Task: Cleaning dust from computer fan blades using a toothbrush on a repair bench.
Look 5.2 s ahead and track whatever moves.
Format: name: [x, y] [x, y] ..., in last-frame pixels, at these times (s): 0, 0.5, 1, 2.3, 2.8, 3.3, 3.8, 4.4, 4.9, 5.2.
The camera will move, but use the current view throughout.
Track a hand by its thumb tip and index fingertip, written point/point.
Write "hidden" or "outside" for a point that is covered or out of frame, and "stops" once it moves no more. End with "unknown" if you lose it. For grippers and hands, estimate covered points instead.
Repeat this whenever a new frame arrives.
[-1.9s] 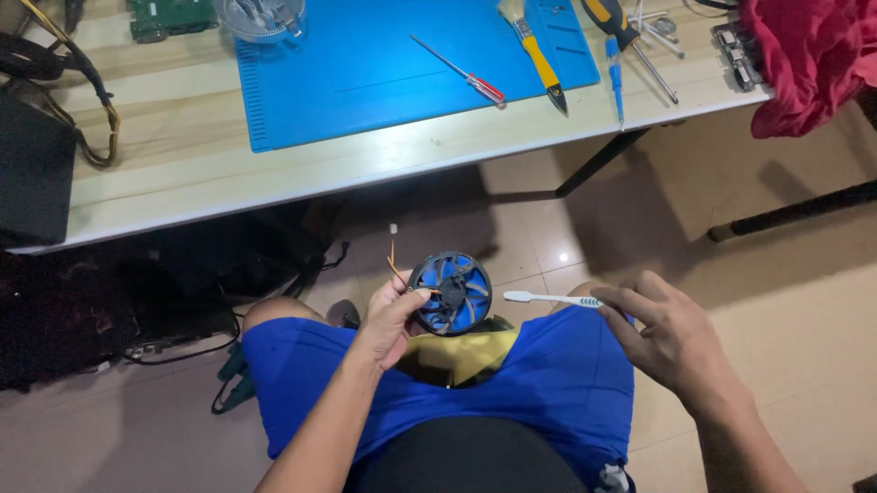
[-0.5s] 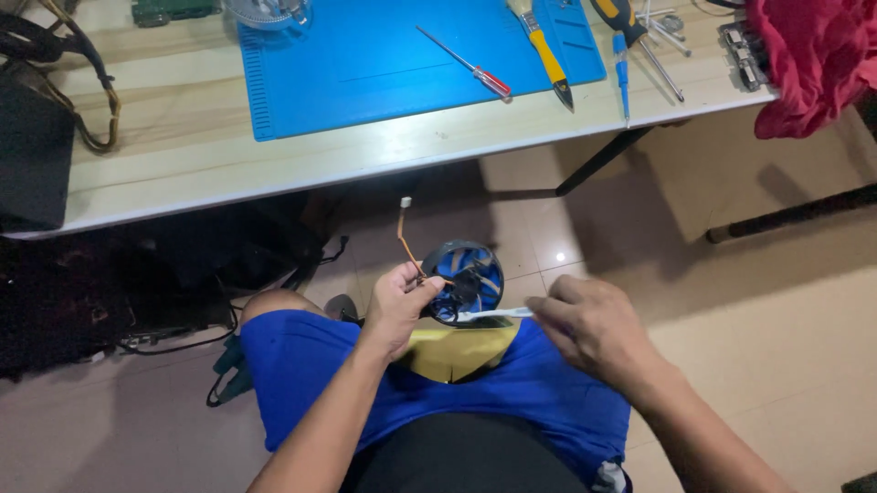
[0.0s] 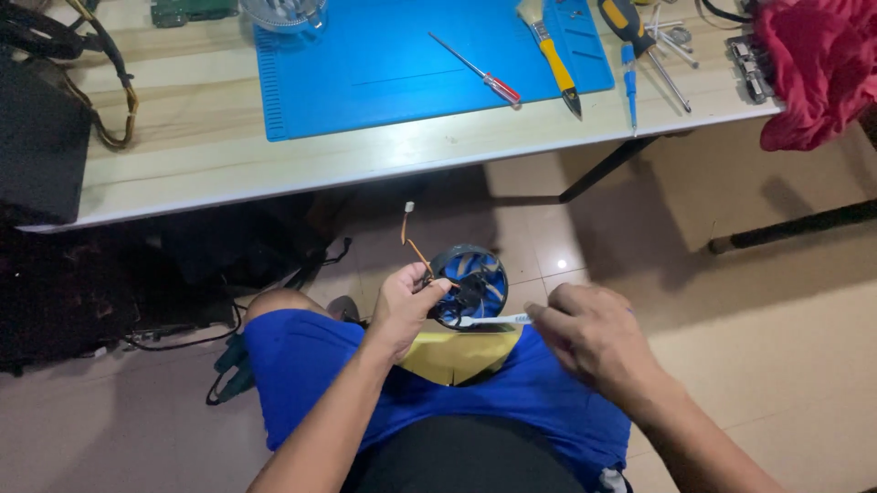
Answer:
black computer fan with blue blades: [466, 286] [459, 294] [455, 293] [462, 289] [465, 285] [463, 290] [463, 302] [456, 300] [458, 306] [456, 291]
white and blue toothbrush: [522, 318] [528, 305] [525, 309] [538, 299] [538, 301] [573, 295] [535, 306] [522, 303] [524, 303] [529, 301]
left hand: [453, 281]/[449, 268] [443, 282]/[440, 284] [436, 283]/[431, 286] [445, 282]/[440, 283] [452, 280]/[449, 273] [444, 285]/[448, 276] [445, 291]/[443, 291] [438, 290]/[431, 294] [446, 292]/[440, 295] [443, 281]/[440, 278]
right hand: [538, 332]/[545, 328] [558, 312]/[536, 303] [544, 319]/[529, 309] [568, 304]/[555, 296] [567, 312]/[553, 299] [600, 301]/[593, 290] [566, 309]/[553, 307] [543, 303]/[525, 296] [544, 300]/[538, 303] [558, 301]/[540, 295]

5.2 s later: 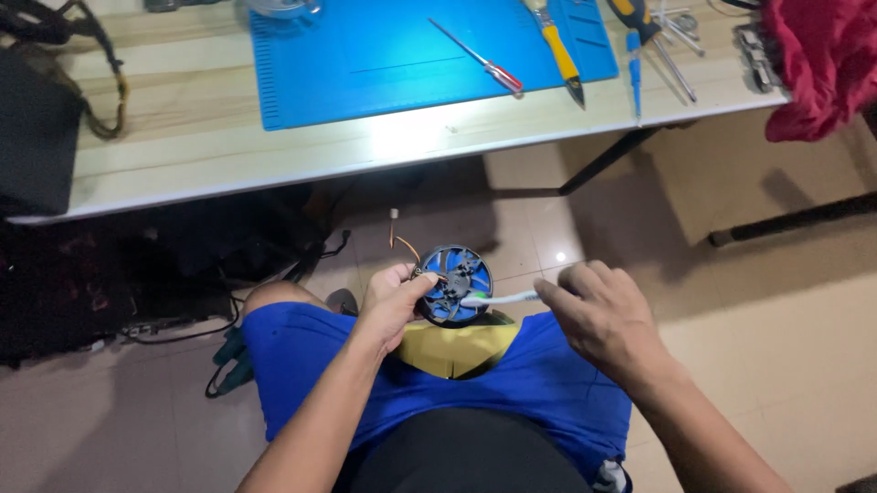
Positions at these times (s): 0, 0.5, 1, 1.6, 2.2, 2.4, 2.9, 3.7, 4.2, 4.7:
black computer fan with blue blades: [454, 285] [456, 279] [453, 270] [457, 281] [456, 279] [459, 277] [472, 280] [472, 275] [463, 281] [451, 280]
white and blue toothbrush: [528, 294] [532, 299] [589, 292] [545, 296] [546, 303] [552, 299] [539, 312] [559, 302] [546, 296] [560, 287]
right hand: [557, 294]/[538, 289] [559, 310]/[552, 304] [620, 305]/[614, 286] [575, 309]/[563, 297] [573, 307]/[561, 299] [577, 302]/[565, 294] [557, 312]/[552, 311] [581, 310]/[573, 296] [579, 300]/[566, 291] [601, 300]/[581, 289]

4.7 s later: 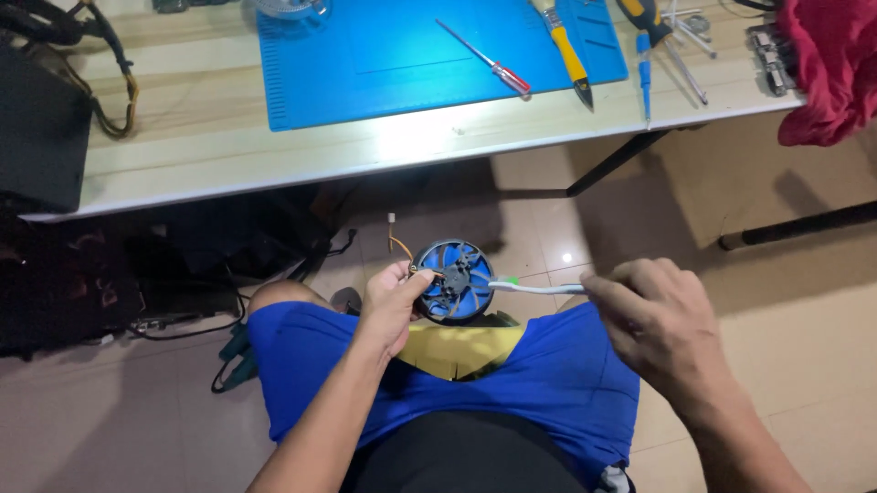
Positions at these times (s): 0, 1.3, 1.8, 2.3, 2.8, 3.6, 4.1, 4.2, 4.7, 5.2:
black computer fan with blue blades: [455, 281] [471, 282] [468, 278] [465, 280] [451, 283] [462, 271] [475, 274] [475, 274] [469, 278] [461, 278]
white and blue toothbrush: [565, 289] [528, 314] [542, 303] [555, 295] [588, 286] [576, 307] [555, 301] [532, 311] [539, 304] [539, 289]
left hand: [432, 272]/[428, 266] [457, 279]/[453, 269] [451, 277]/[448, 263] [449, 271]/[447, 260] [431, 273]/[432, 266] [439, 273]/[433, 271] [451, 276]/[449, 263] [449, 277]/[447, 265] [451, 272]/[447, 263] [437, 267]/[433, 271]
right hand: [606, 303]/[586, 292] [558, 319]/[540, 314] [569, 317]/[566, 311] [587, 304]/[578, 296] [613, 294]/[605, 276] [602, 316]/[599, 301] [587, 309]/[572, 302] [552, 323]/[544, 313] [571, 327]/[562, 315] [572, 301]/[556, 295]

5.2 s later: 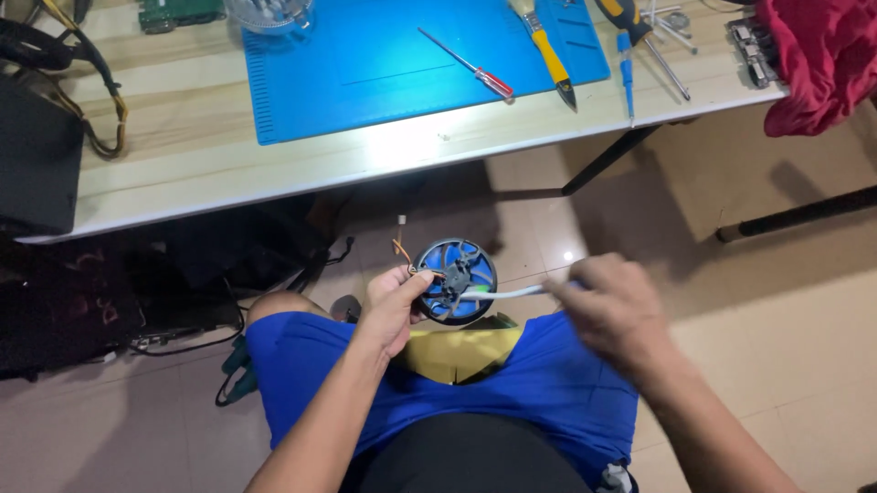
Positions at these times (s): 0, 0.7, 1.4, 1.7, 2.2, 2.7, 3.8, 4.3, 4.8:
black computer fan with blue blades: [456, 281] [451, 284] [448, 286] [450, 286] [463, 282] [459, 277] [471, 292] [480, 294] [455, 285]
white and blue toothbrush: [533, 289] [534, 284] [545, 280] [538, 287] [537, 285] [561, 287] [527, 273] [532, 277] [510, 327]
left hand: [432, 272]/[428, 275] [431, 274]/[427, 278] [428, 275]/[423, 278] [431, 274]/[426, 278] [448, 272]/[446, 273] [437, 274]/[436, 271] [465, 314]/[452, 305] [462, 317]/[462, 304] [430, 295]/[435, 282]
right hand: [566, 300]/[550, 294] [568, 290]/[544, 287] [583, 282]/[556, 277] [571, 296]/[552, 286] [572, 285]/[557, 277] [595, 308]/[583, 291] [515, 303]/[509, 300] [501, 304]/[508, 303] [537, 343]/[527, 321]

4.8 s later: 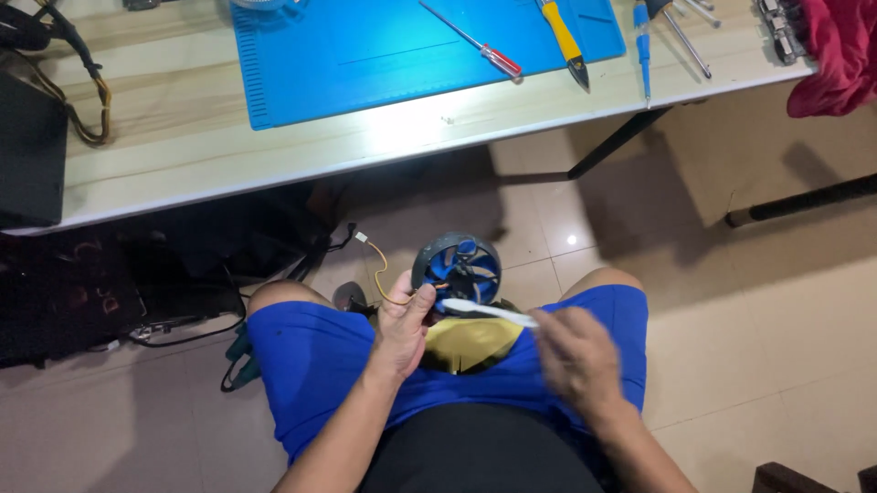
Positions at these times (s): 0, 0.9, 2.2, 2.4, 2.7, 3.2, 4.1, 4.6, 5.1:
black computer fan with blue blades: [458, 274] [448, 256] [429, 257] [428, 258] [430, 261] [429, 265] [433, 272] [437, 276] [442, 292]
white and blue toothbrush: [514, 316] [511, 295] [514, 302] [506, 306] [515, 312] [534, 321] [540, 299] [558, 248] [556, 41]
left hand: [432, 285]/[437, 270] [423, 273]/[424, 251] [411, 281]/[406, 263] [413, 284]/[409, 265] [411, 285]/[410, 273] [409, 288]/[409, 266] [408, 291]/[412, 269] [410, 287]/[414, 266] [416, 299]/[420, 282]
right hand: [541, 333]/[531, 311] [544, 309]/[533, 289] [547, 332]/[535, 300] [535, 342]/[525, 303] [548, 345]/[537, 310] [567, 361]/[558, 329] [578, 319]/[565, 296] [590, 280]/[581, 251] [571, 83]/[557, 68]

